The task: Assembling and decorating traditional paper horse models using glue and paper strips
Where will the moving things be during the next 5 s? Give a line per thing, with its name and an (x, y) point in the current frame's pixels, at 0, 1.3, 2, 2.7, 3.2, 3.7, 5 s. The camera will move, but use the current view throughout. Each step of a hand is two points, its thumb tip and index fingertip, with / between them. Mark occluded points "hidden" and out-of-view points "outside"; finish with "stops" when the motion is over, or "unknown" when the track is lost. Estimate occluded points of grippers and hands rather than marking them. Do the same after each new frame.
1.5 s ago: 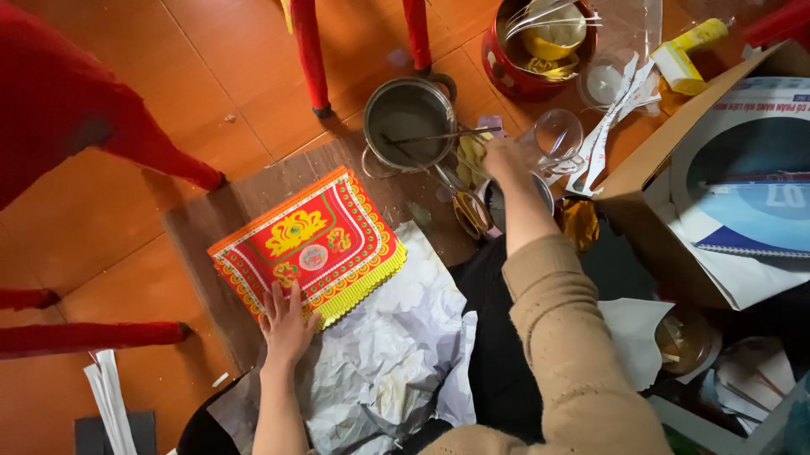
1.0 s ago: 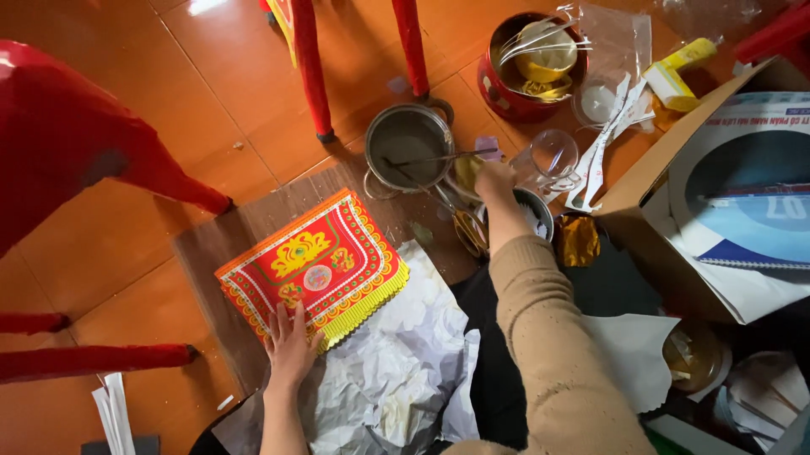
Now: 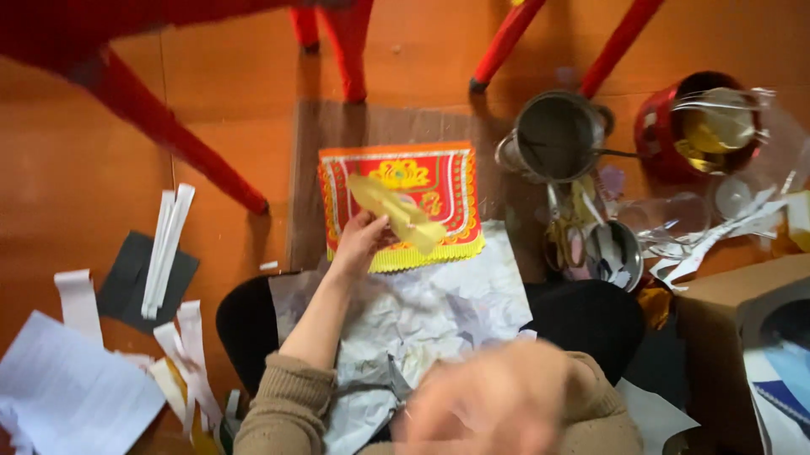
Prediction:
red paper horse: (114, 25) (114, 25) (114, 25) (114, 25) (114, 25) (114, 25) outside
yellow paper cutout: (397, 212) (378, 214) (396, 202) (406, 204) (407, 206) (402, 206) (396, 218)
yellow paper cutout: (397, 212) (352, 209) (275, 222) stops
left hand: (391, 215)/(391, 214) (349, 215)/(349, 207) (373, 192)/(371, 174) (410, 206)/(412, 180) (415, 210)/(416, 182) (397, 207)/(397, 176) (145, 72)/(69, 61)
right hand: (435, 302)/(391, 342) (399, 235)/(412, 236) (408, 212)/(410, 209) (414, 222)/(420, 221) (406, 261)/(400, 237) (411, 235)/(410, 220) (443, 205)/(441, 200)

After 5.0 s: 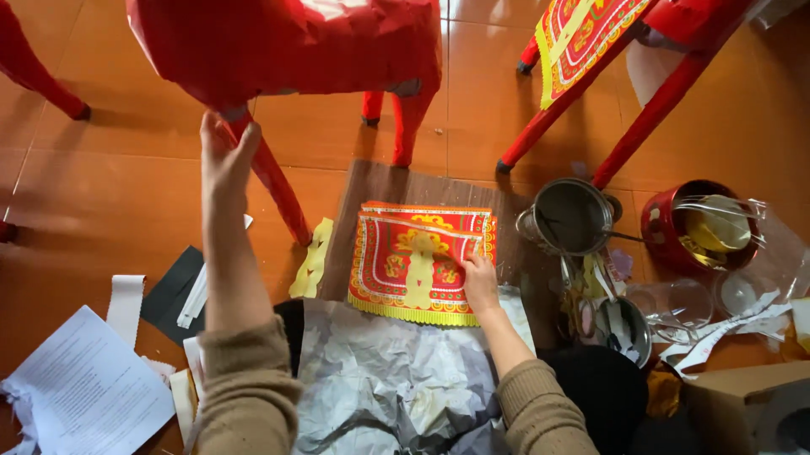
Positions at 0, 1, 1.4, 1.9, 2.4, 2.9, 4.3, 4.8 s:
red paper horse: (285, 44) (401, 136) (370, 169) (295, 144) (302, 134) (286, 126) (261, 130) (266, 138)
red and gold paper saddle cloth: (420, 269) (472, 377) (443, 338) (434, 284) (433, 255) stops
yellow paper cutout: (419, 273) (478, 375) (440, 339) (439, 289) (436, 254) stops
thin glue brush: (554, 235) (554, 235) (554, 235) (554, 235) (590, 242) (534, 247) (464, 201) (321, 222)
left hand: (261, 126)/(210, 113) (326, 175)/(316, 170) (301, 206)/(288, 200) (260, 205)/(248, 204) (252, 200)/(243, 198) (244, 200)/(238, 199) (257, 205)/(247, 210) (253, 206)/(243, 210)
right hand: (463, 267)/(461, 262) (544, 364)/(533, 348) (479, 296)/(485, 266) (419, 237)/(428, 217) (575, 260)/(585, 247) (531, 272)/(530, 264) (452, 248)/(448, 245) (338, 263)/(336, 250)

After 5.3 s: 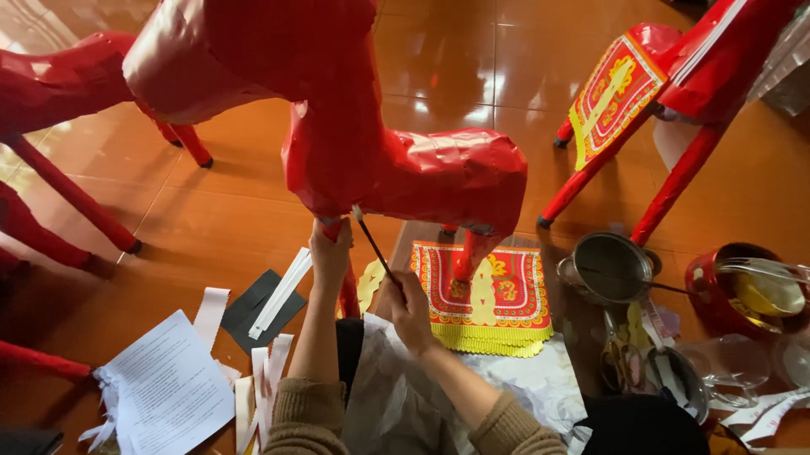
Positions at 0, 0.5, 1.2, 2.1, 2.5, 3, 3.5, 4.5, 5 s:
red and gold paper saddle cloth: (481, 294) (481, 294) (481, 294) (481, 294) (467, 290) (471, 289) (536, 289) (462, 301) (424, 249)
yellow paper cutout: (482, 292) (482, 292) (482, 292) (482, 292) (482, 292) (482, 292) (544, 291) (463, 310) (429, 253)
thin glue brush: (377, 250) (361, 242) (521, 228) (611, 273) stops
left hand: (348, 221)/(340, 223) (345, 223)/(340, 226) (345, 226)/(340, 229) (340, 228)/(337, 218) (344, 223)/(341, 214) (345, 217)/(340, 214) (359, 252)/(319, 238) (362, 276)/(360, 277) (339, 213)/(332, 215)
right hand: (391, 283)/(389, 277) (388, 273)/(379, 267) (517, 271)/(512, 258) (533, 288)/(536, 290) (528, 280)/(534, 282) (529, 284)/(534, 283) (580, 286)/(579, 282) (540, 238)/(543, 237) (522, 210)/(522, 214)

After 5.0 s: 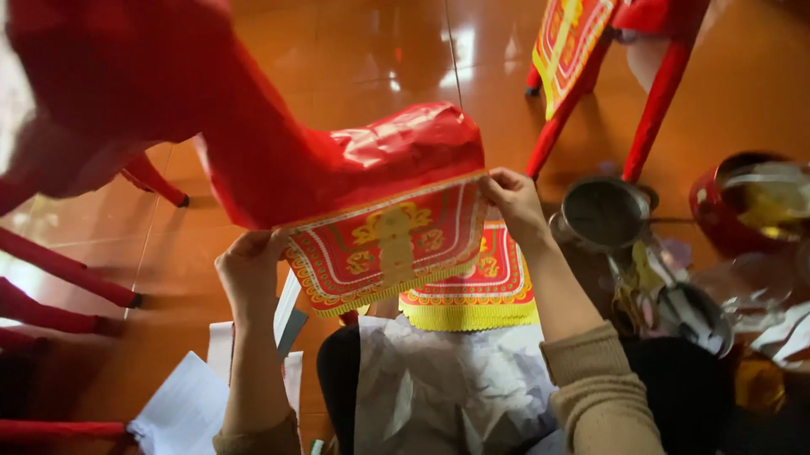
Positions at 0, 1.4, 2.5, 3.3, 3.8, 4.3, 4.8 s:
red paper horse: (310, 164) (310, 164) (310, 164) (310, 164) (303, 172) (320, 179) (320, 166)
red and gold paper saddle cloth: (390, 243) (392, 230) (394, 231) (385, 242) (374, 238) (384, 228) (384, 228)
left hand: (287, 231)/(281, 235) (315, 206)/(312, 206) (407, 149)/(382, 132) (284, 231)/(169, 200) (290, 222)/(197, 179) (261, 238)/(205, 205) (302, 275)/(306, 274)
right hand: (480, 180)/(481, 184) (471, 167)/(476, 173) (472, 161)/(479, 163) (485, 207)/(470, 194) (390, 222)/(371, 210) (354, 377)/(345, 376) (337, 406)/(337, 406)

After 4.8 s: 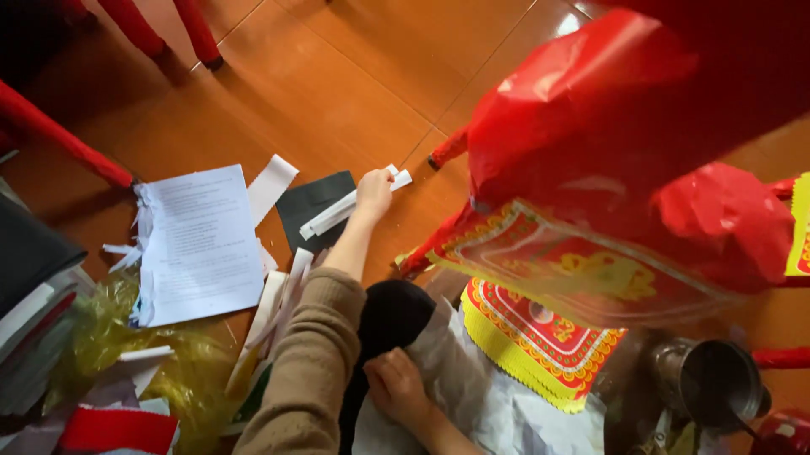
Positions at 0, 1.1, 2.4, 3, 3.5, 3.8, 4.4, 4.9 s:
long white paper strip: (354, 203) (353, 205) (621, 119) (626, 97) (571, 129) stops
left hand: (389, 179)/(392, 181) (390, 176)/(388, 186) outside unknown
right hand: (368, 367)/(368, 367) (372, 360)/(373, 360) (373, 370)/(375, 376) (372, 369)/(374, 375) (375, 364)/(373, 363) (486, 385)/(487, 382) outside outside

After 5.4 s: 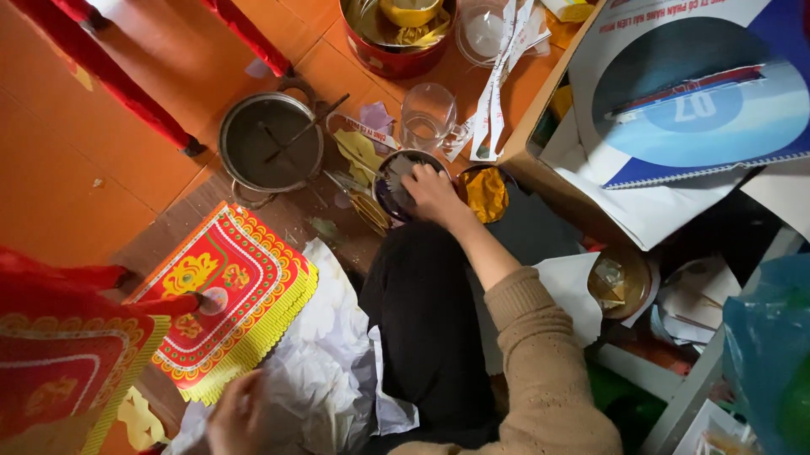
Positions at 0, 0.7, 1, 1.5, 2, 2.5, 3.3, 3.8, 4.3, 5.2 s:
small white paper cutout: (400, 174) (403, 172) (373, 206) (291, 304) (291, 281) hidden hidden (174, 243) outside hidden
purple paper strip: hidden hidden (394, 227) (339, 254) (361, 241) hidden hidden hidden hidden hidden
left hand: (256, 384)/(253, 375) (268, 391)/(268, 383) (261, 407)/(260, 392) (270, 353)/(269, 349) (269, 384)/(265, 377) (256, 398)/(253, 392) (213, 398)/(220, 387) (175, 451)/(179, 439) outside unknown
right hand: (408, 200)/(408, 186) (412, 195)/(414, 192) (385, 206)/(387, 210) (299, 312)/(296, 314) (311, 269)/(304, 271) (434, 192)/(426, 175) (251, 167)/(251, 168) (178, 245)/(155, 235) outside unknown

